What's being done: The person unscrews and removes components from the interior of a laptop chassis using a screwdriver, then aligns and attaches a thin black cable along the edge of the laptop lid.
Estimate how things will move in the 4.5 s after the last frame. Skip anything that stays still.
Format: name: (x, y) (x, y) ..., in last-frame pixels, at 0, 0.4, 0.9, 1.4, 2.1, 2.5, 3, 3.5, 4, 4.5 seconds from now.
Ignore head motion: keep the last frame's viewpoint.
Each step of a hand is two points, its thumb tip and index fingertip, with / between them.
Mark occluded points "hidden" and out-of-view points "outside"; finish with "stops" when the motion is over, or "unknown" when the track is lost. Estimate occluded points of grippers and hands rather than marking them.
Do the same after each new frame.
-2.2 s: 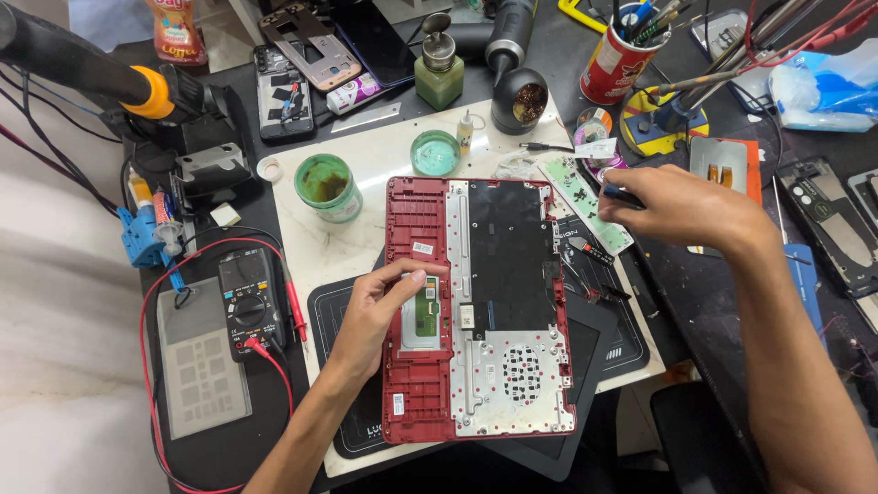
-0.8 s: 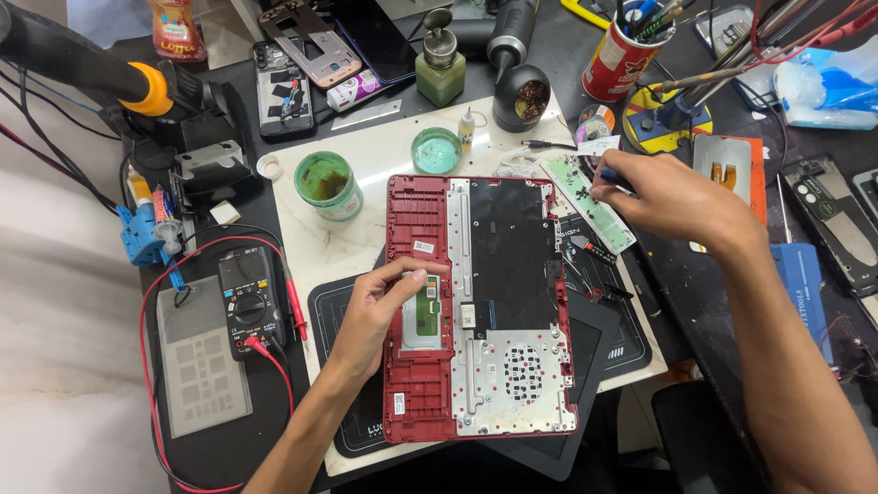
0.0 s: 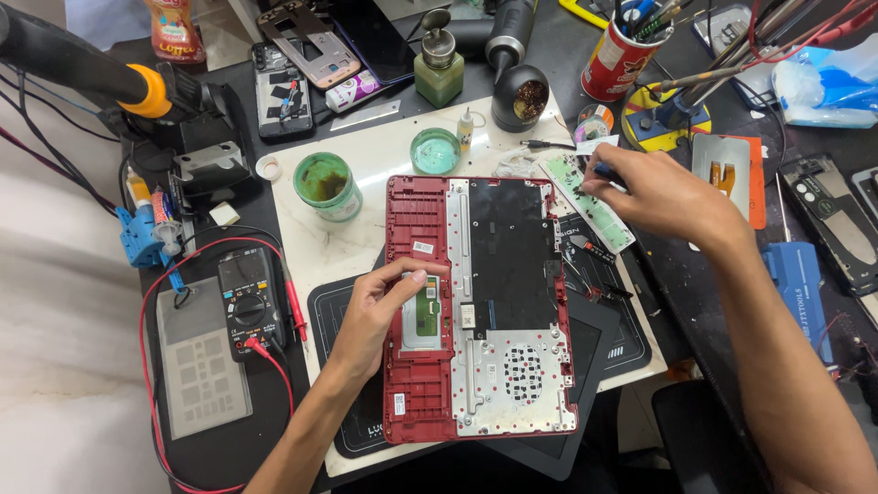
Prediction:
dark blue precision screwdriver: (606, 172) (607, 168) (603, 170) (599, 168) (594, 164) (600, 165) (606, 160) (606, 167) (605, 171) (626, 182)
right hand: (591, 189)/(597, 178) (589, 188)/(593, 173) (584, 187)/(590, 172) (583, 185)/(587, 171) (578, 179)/(583, 167) (584, 178)/(586, 166) (592, 176)/(592, 164) (598, 183)/(596, 171) (596, 188)/(592, 179) (624, 205)/(625, 199)

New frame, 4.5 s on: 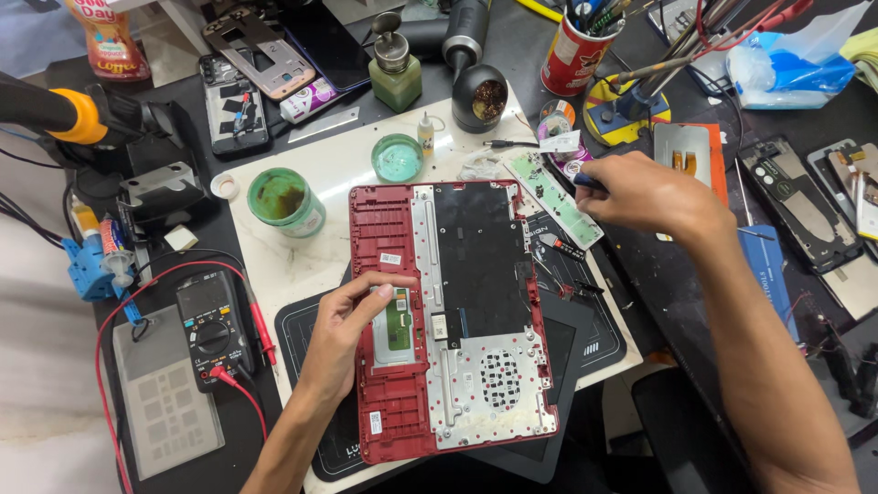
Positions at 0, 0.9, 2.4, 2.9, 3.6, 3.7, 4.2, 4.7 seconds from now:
dark blue precision screwdriver: (587, 180) (497, 236) (430, 255) (427, 251) (424, 254) (425, 252) (424, 251) (427, 241)
left hand: (388, 291)/(411, 288) (390, 299)/(344, 232) (390, 296)/(378, 257) (388, 298)/(353, 240) (392, 300)/(402, 270) (392, 299)/(404, 272) (393, 299)/(405, 275) (394, 298)/(408, 278)
right hand: (587, 203)/(588, 196) (490, 240)/(496, 176) (427, 251)/(456, 211) (432, 266)/(453, 226) (440, 264)/(450, 227) (441, 270)/(452, 226) (449, 256)/(459, 224) (445, 230)/(470, 192)

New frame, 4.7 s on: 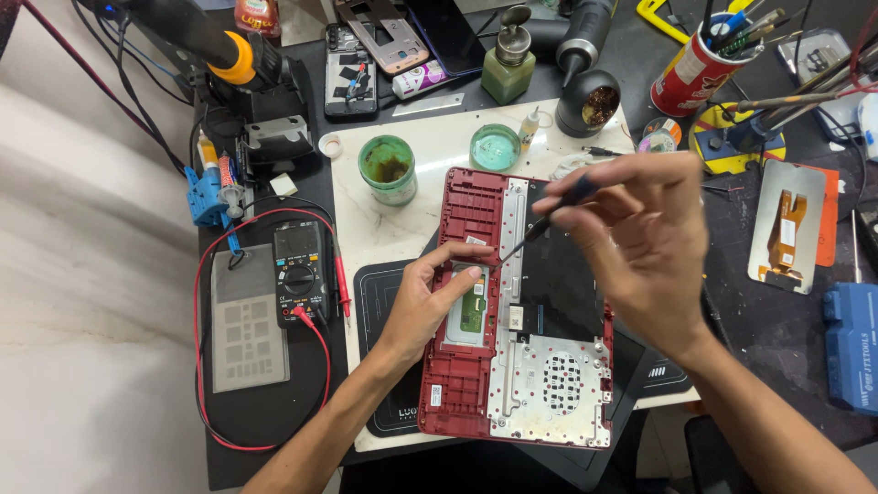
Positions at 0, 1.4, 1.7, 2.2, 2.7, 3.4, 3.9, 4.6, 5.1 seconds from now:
dark blue precision screwdriver: (549, 218) (522, 240) (675, 214) (696, 210) (692, 184) (563, 316) (565, 326) (548, 328) (536, 328)
silver touchpad module with green board: (468, 306) (469, 309) (470, 307) (470, 307) (469, 302) (471, 286) stops
left hand: (478, 274)/(493, 258) (478, 269)/(495, 270) (478, 265)/(499, 271) (476, 264)/(496, 272) (474, 274)/(460, 219) (478, 277)/(472, 227) stops
right hand: (567, 212)/(608, 178) (532, 258)/(533, 235) (654, 229)/(658, 198) (682, 226)/(688, 208) (684, 207)/(699, 191) (563, 320)/(631, 302) (561, 330)/(635, 318) (561, 354)/(610, 318) (561, 342)/(582, 320)

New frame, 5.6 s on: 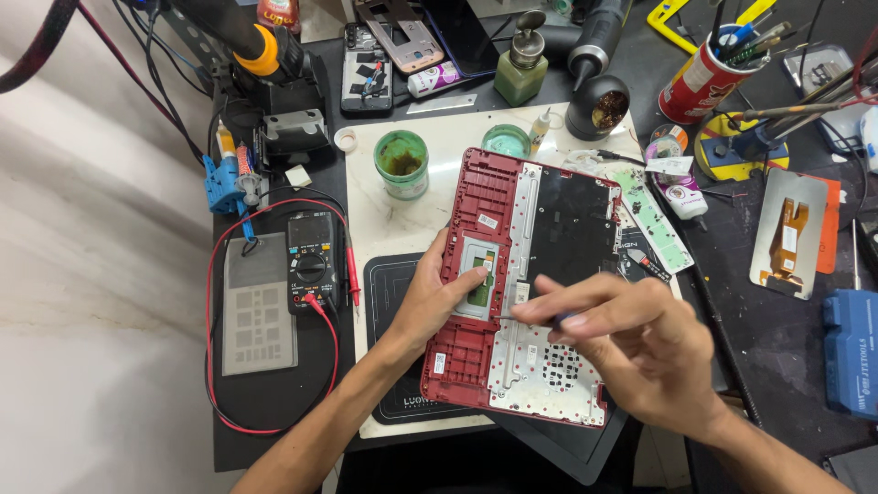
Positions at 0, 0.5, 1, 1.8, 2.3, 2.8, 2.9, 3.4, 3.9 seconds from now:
right hand: (563, 337)/(580, 316) (560, 345)/(596, 322) (550, 365)/(592, 338) (550, 367)/(581, 338) (549, 358)/(584, 331) (563, 356)/(590, 325) (556, 362)/(591, 326) (562, 349)/(589, 320) (557, 364)/(591, 332)

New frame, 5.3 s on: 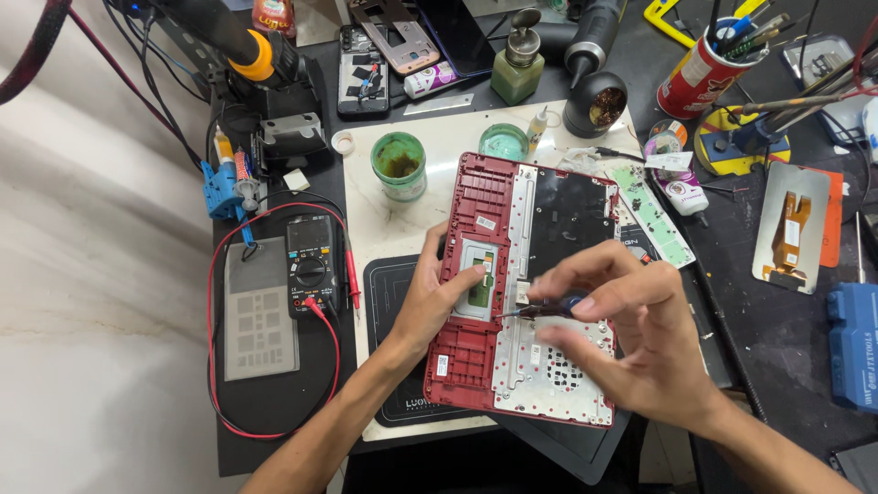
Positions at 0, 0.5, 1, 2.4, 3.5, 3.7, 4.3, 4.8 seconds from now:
dark blue precision screwdriver: (549, 307) hidden hidden (552, 243) (754, 186) (754, 191) (762, 196) (851, 201)
left hand: (483, 267)/(467, 216) (489, 263)/(508, 266) (497, 273)/(500, 284) (491, 267)/(513, 271) (488, 264)/(512, 272) (488, 265)/(511, 272) (489, 266)/(511, 275) (489, 270)/(471, 204)
right hand: (556, 335)/(591, 296) (659, 215)/(723, 180) (650, 201)/(696, 169) (550, 271)/(556, 248) (681, 223)/(684, 208) (684, 227)/(679, 211) (694, 231)/(689, 209) (758, 181)/(774, 196)

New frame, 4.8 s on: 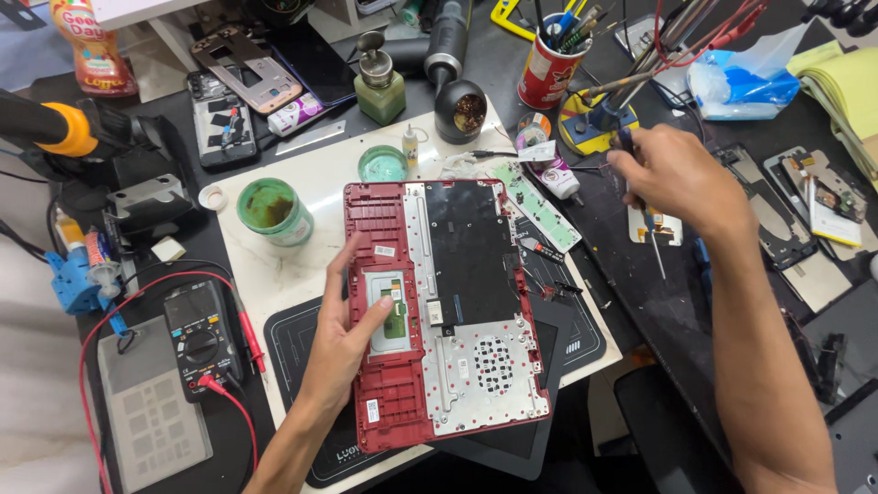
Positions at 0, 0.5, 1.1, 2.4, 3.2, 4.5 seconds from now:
red laptop palmrest chassis: (442, 313) (434, 295) (436, 279) (476, 280) (456, 306) (444, 310)
dark blue precision screwdriver: (641, 196) (611, 200) stops
silver touchpad module with green board: (388, 313) (379, 308) (361, 304) (309, 297) (332, 300) (659, 266)
left hand: (391, 301)/(359, 238) (383, 299)/(357, 248) (363, 294)/(351, 246) (288, 280)/(301, 252) (299, 280)/(325, 253) (415, 297)/(414, 280)
right hand: (612, 160)/(630, 170) (588, 177)/(609, 144) (500, 231)/(482, 191) (509, 219)/(506, 181) (481, 232)/(467, 192) (634, 285)/(669, 237)

